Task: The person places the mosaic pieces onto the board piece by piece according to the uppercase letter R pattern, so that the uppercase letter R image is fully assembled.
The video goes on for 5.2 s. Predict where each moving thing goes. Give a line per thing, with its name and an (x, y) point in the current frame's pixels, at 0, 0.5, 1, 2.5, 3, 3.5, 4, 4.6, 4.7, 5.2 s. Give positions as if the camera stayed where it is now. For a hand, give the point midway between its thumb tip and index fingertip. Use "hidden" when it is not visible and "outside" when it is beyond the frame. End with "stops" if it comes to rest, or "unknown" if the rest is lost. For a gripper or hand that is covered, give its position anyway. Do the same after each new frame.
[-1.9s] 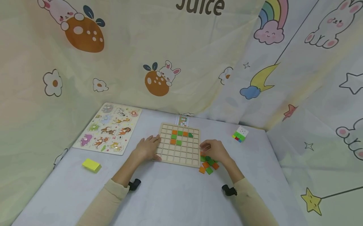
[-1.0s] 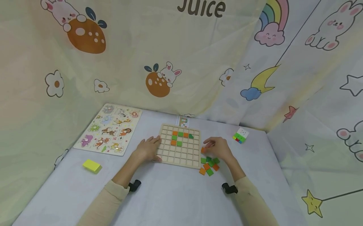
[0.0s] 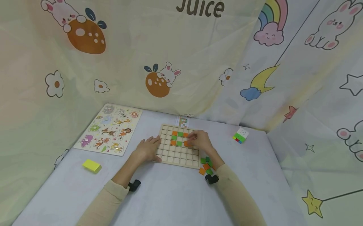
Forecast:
dark green quarter-circle tile: (208, 159) (208, 159) (208, 159) (208, 159) (201, 150) (192, 146) stops
right hand: (188, 141) (186, 142) (196, 145) (209, 159) (203, 146) (195, 140) (192, 141) (192, 141) (193, 142) (195, 145)

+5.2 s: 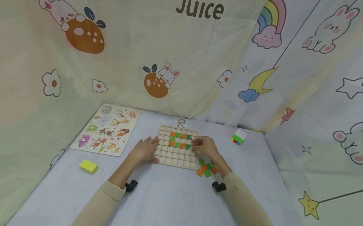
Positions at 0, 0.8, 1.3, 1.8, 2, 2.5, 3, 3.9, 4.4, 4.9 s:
green square tile: (201, 162) (201, 162) (201, 162) (201, 161) (202, 158) (197, 146) (191, 141) stops
right hand: (193, 146) (196, 153) (202, 161) (203, 160) (204, 156) (201, 143) (194, 137) (194, 139) (204, 146) (209, 161)

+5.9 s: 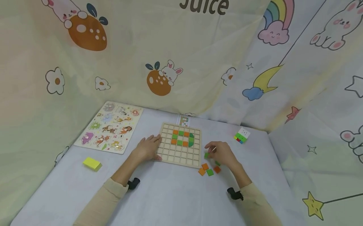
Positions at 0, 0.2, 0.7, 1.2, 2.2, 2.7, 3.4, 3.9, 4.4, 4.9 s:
green square tile: (207, 156) (201, 153) (190, 148) (177, 146) (173, 147) stops
orange square tile: (205, 166) (205, 166) (205, 166) (205, 166) (205, 166) (205, 166) (205, 166) (205, 166) (195, 158) (184, 149)
right hand: (208, 154) (203, 151) (191, 145) (179, 144) (178, 143) (191, 147) (206, 164) (206, 164) (195, 154) (186, 145)

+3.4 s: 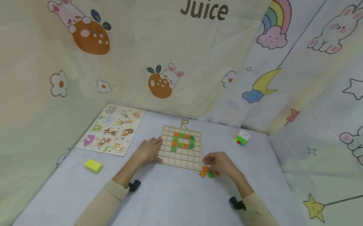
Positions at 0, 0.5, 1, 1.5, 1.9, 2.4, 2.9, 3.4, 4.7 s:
orange square tile: (206, 169) (206, 168) (196, 159) (185, 151) (182, 150) stops
right hand: (207, 166) (207, 166) (196, 156) (187, 147) (184, 147) (182, 147) (190, 148) (204, 158) (203, 173)

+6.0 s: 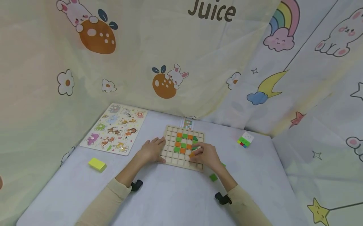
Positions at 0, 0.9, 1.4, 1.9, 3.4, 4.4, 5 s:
orange square tile: (192, 155) (176, 154) stops
green square tile: (213, 177) (213, 177) (213, 177) (213, 177) (212, 178) (182, 160) (175, 160)
right hand: (192, 154) (177, 149) (177, 151) (188, 150) (212, 176) (183, 157) (176, 159)

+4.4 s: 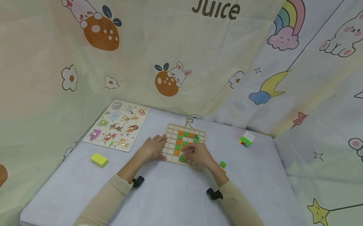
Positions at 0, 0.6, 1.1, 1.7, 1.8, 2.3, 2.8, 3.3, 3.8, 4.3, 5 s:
green square tile: (223, 164) (223, 164) (223, 164) (223, 164) (223, 164) (223, 164) (221, 163) (207, 156) (194, 154) (189, 156) (189, 156)
right hand: (184, 155) (178, 157) (188, 152) (218, 158) (222, 160) (227, 164) (222, 162) (209, 154) (196, 151) (191, 153) (198, 154)

